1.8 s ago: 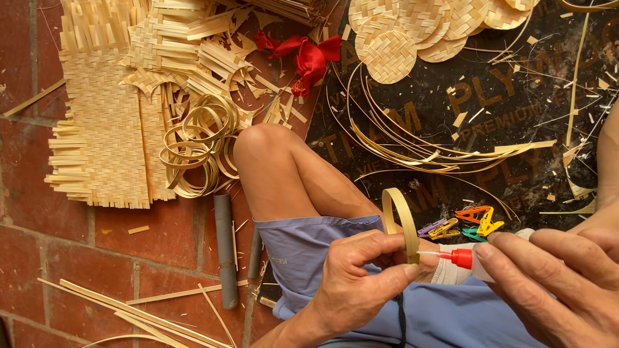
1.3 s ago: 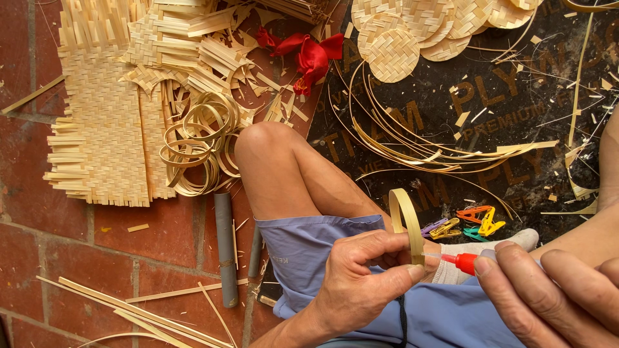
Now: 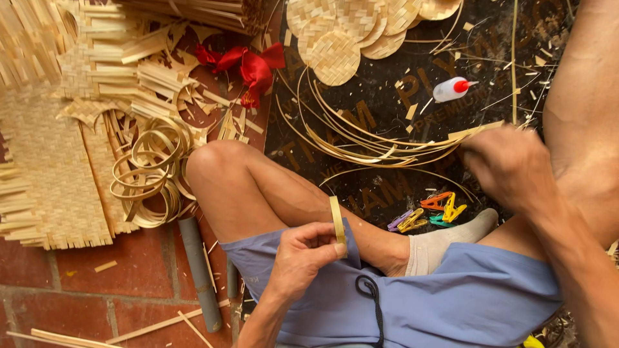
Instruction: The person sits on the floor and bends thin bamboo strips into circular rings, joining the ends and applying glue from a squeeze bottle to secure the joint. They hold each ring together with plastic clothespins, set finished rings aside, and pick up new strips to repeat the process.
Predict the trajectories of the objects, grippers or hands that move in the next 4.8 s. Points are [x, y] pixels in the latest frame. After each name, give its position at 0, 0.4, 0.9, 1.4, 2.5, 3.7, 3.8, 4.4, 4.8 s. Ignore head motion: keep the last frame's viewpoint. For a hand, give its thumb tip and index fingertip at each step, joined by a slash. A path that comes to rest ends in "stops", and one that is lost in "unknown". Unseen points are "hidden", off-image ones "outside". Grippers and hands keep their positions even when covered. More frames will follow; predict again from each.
bamboo strip ring: [339, 226] [342, 220] [344, 224] [342, 222] [350, 230] [377, 254] [381, 246] outside hidden
bright yellow clothespin: [452, 209] [438, 205] [357, 248] [355, 250] [342, 258] [407, 271] [408, 260] outside hidden
orange clothespin: [435, 201] [435, 201] [435, 201] [435, 201] [337, 217] [384, 206] [388, 199] outside hidden
left hand: [341, 249]/[345, 232] [349, 242]/[351, 226] [343, 250]/[352, 235] [339, 251]/[350, 235] [336, 235]/[346, 175] [364, 240]/[374, 188] [362, 228]/[366, 171] [338, 167]/[346, 152] [343, 170]/[351, 158]
right hand: [468, 157]/[466, 143] [446, 208]/[434, 191] [377, 258]/[348, 237] [378, 249]/[358, 229] [345, 214]/[336, 194] [392, 240]/[399, 218] [410, 231]/[411, 211] outside outside

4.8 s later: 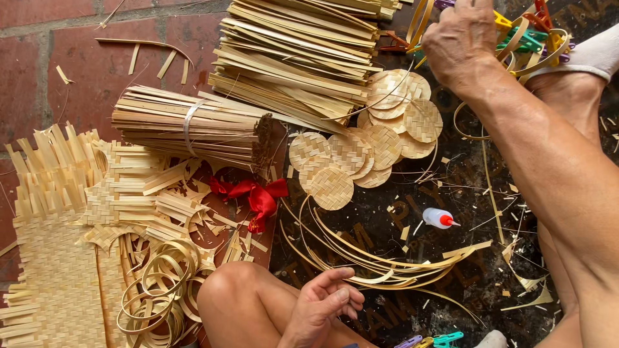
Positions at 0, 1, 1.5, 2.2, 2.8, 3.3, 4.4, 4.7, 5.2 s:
thin bamboo strip bent into a ring: hidden [398, 260] [371, 255] [364, 332] outside outside outside stops
left hand: [345, 289]/[352, 273] [311, 282]/[318, 281] [339, 294]/[347, 286] [306, 323]/[324, 318] outside outside outside outside outside
right hand: [447, 36]/[455, 37] [425, 281]/[425, 277] [418, 274]/[419, 267] outside outside outside/[466, 343] outside outside outside

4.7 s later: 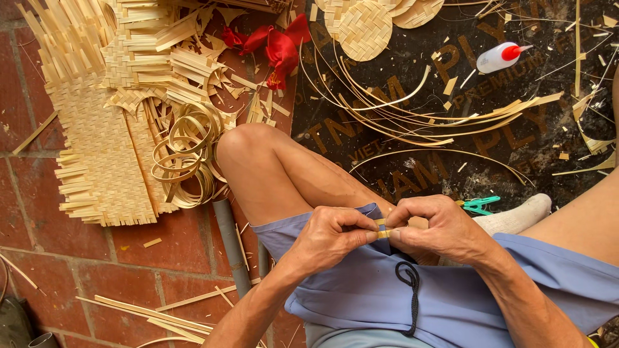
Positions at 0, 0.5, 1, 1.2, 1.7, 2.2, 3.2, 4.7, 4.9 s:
white glue bottle with red cap: [499, 57] [499, 57] [499, 57] [499, 57] [499, 57] [499, 57] [499, 57] [495, 200] [481, 200]
thin bamboo strip bent into a ring: [383, 230] [385, 231] [387, 229] [387, 229] [386, 228] [392, 229] [386, 223] [396, 186] [395, 185]
left hand: [373, 236]/[375, 228] [377, 237]/[379, 232] [379, 234]/[381, 229] [381, 235]/[384, 230] [376, 239]/[367, 233] [393, 267]/[391, 253] [386, 260]/[384, 245] [408, 219]/[409, 198] [409, 220]/[410, 202]
right hand: [397, 235]/[391, 230] [402, 237]/[396, 236] [401, 234]/[394, 230] [398, 236]/[385, 216] [412, 238]/[411, 216] [411, 251]/[417, 229] [389, 254]/[388, 192] [497, 199]/[502, 179] [505, 202]/[486, 182]

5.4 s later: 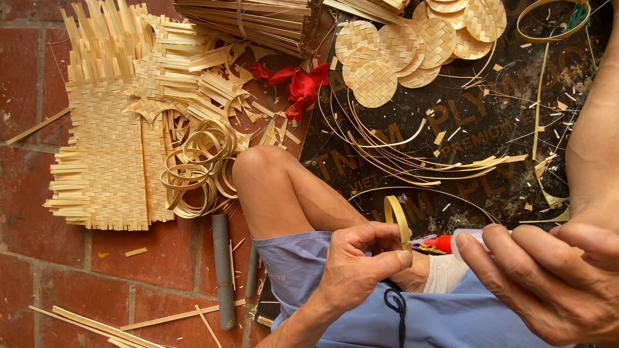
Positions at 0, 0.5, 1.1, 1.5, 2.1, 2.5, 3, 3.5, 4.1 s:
white glue bottle with red cap: [466, 244] [475, 232] [489, 109] stops
thin bamboo strip bent into a ring: [398, 223] [395, 222] [364, 237] [363, 237] [366, 232] [368, 234] [368, 233] [369, 239] [374, 240]
mustard yellow clothespin: [432, 248] [432, 248] [432, 248] [423, 231] [390, 257] [385, 256] [381, 254] [377, 272] [373, 272]
purple clothespin: [424, 240] [424, 240] [424, 240] [424, 240] [424, 240] [424, 240] [424, 240] [409, 209] [410, 210]
left hand: [404, 256]/[407, 240] [400, 255]/[402, 242] [368, 265]/[371, 250] [365, 263]/[368, 251] [367, 258]/[371, 244] [366, 259]/[372, 248] [364, 258]/[371, 246] [360, 260]/[369, 251] [365, 259]/[379, 245]
right hand: [510, 268]/[474, 234] [502, 244]/[486, 212] [470, 128]/[502, 101] [436, 237]/[438, 232] [408, 264]/[389, 246] [400, 263]/[385, 249] [402, 263]/[382, 244] [416, 199]/[432, 205] [409, 217]/[418, 216]

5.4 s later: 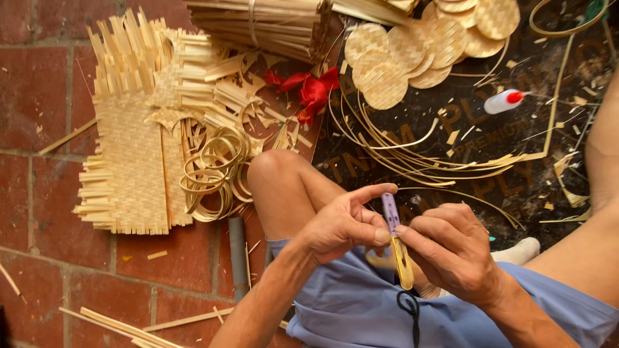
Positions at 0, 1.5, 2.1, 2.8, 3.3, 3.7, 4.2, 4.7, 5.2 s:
thin bamboo strip bent into a ring: [383, 253] outside hidden hidden hidden hidden hidden hidden hidden
mustard yellow clothespin: [402, 264] outside hidden hidden hidden hidden hidden hidden hidden
pale bamboo strip bent into a ring: [382, 148] [382, 148] [382, 148] [394, 133] [405, 222] [400, 262] [395, 268] stops
left hand: [382, 233]/[395, 189] [360, 205]/[370, 189] [371, 193]/[377, 183] [366, 173]/[374, 167] [327, 176]/[340, 168] [368, 256]/[376, 254] [386, 272]/[390, 266] [386, 277]/[385, 271] [387, 278]/[388, 275]
right hand: [401, 243]/[400, 223] outside outside [432, 120]/[429, 117] [481, 194]/[468, 181] [431, 263]/[426, 262] [406, 278]/[406, 280] [406, 281]/[404, 283] [404, 281]/[400, 277]

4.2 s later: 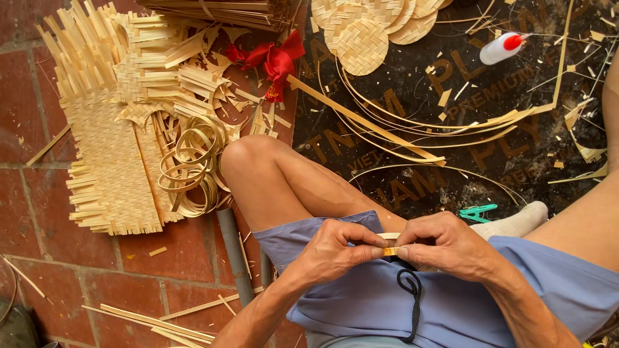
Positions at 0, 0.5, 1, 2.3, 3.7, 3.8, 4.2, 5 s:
white glue bottle with red cap: [501, 47] [501, 47] [501, 47] [501, 47] [457, 204] [450, 216] [438, 218] [427, 224]
pale bamboo strip bent into a ring: [389, 245] [387, 246] [388, 247] [387, 226] [358, 199] [362, 199] [367, 200] [375, 204]
left hand: [380, 250]/[385, 242] [380, 254]/[380, 248] [382, 255]/[383, 252] [389, 261]/[385, 240] [372, 233]/[371, 214] [376, 234]/[375, 213] [384, 234]/[382, 210] [391, 238]/[391, 212]
right hand: [402, 253]/[403, 255] [403, 256]/[401, 258] [400, 257]/[397, 253] [395, 253]/[406, 247] [451, 214]/[457, 176] [446, 225]/[442, 189] [461, 229]/[433, 195] [466, 239]/[431, 200]

